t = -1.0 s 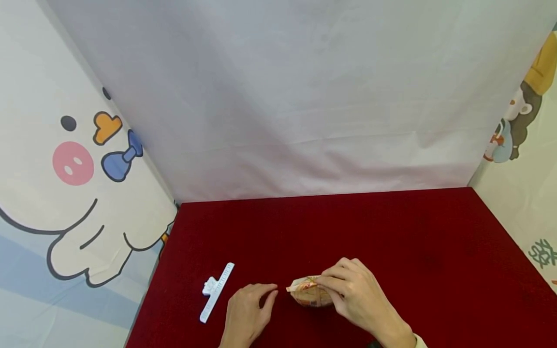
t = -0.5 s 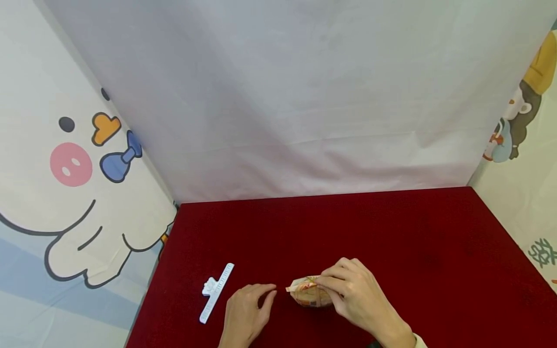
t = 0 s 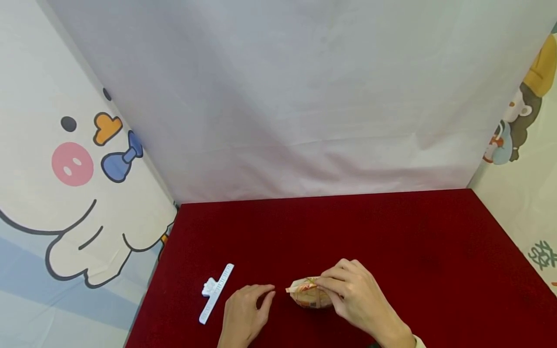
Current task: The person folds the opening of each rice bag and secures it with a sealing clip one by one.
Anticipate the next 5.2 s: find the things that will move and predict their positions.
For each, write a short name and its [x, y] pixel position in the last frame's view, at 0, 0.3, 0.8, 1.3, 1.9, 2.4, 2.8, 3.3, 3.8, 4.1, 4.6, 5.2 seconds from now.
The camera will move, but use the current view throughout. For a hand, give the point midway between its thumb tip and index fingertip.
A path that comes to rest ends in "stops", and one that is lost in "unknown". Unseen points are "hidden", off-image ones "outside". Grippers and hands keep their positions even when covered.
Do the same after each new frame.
left hand: [271, 284] [270, 283] [269, 283] [267, 283] [266, 282] [265, 282] [264, 282] [262, 282] [260, 281] stops

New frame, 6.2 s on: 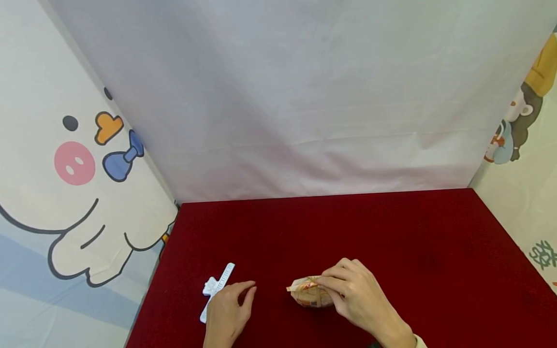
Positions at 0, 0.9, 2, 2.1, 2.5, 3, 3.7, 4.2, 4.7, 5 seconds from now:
left hand: [253, 279] [250, 279] [246, 278] [245, 278] [243, 278] [240, 277] [233, 275] [226, 274] [223, 275] [217, 276]

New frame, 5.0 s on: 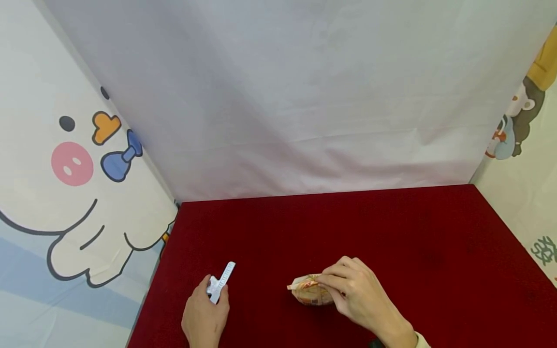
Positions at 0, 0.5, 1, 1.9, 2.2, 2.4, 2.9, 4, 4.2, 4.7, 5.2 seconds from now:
light blue sealing clip: [217, 289] [217, 289] [216, 290] [221, 287] [220, 287] [218, 288] [218, 287] [220, 277] [223, 276] [224, 271] [227, 271]

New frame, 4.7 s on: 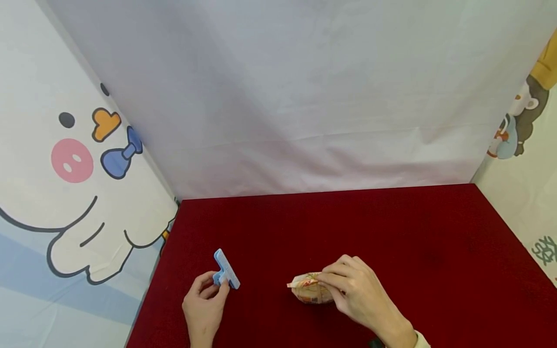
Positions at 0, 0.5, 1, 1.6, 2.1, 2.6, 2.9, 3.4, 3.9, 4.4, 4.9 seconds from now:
light blue sealing clip: [225, 271] [230, 270] [233, 271] [236, 271] [239, 271] [241, 273] [243, 274] [245, 274] [246, 273] [251, 274] [255, 274]
left hand: [223, 269] [227, 268] [227, 266] [229, 266] [231, 267] [234, 268] [236, 269] [237, 269] [240, 269] [244, 269] [248, 269]

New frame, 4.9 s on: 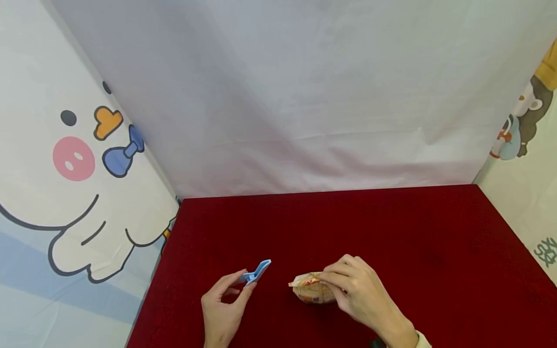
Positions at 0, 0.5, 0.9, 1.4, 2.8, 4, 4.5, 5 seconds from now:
light blue sealing clip: [257, 274] [259, 275] [263, 277] [268, 278] [281, 285] [288, 286] stops
left hand: [249, 269] [253, 270] [257, 272] [262, 274] [275, 280] [280, 281] stops

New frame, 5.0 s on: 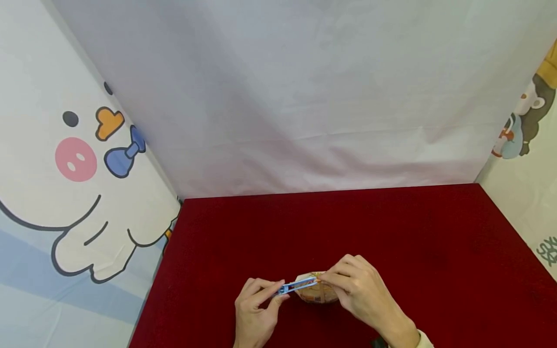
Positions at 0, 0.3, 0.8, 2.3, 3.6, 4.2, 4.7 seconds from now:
light blue sealing clip: [294, 286] [297, 285] [298, 283] [305, 280] [310, 277] [319, 274] hidden
left hand: [283, 280] [286, 279] [287, 278] [295, 275] [301, 271] [309, 269] unknown

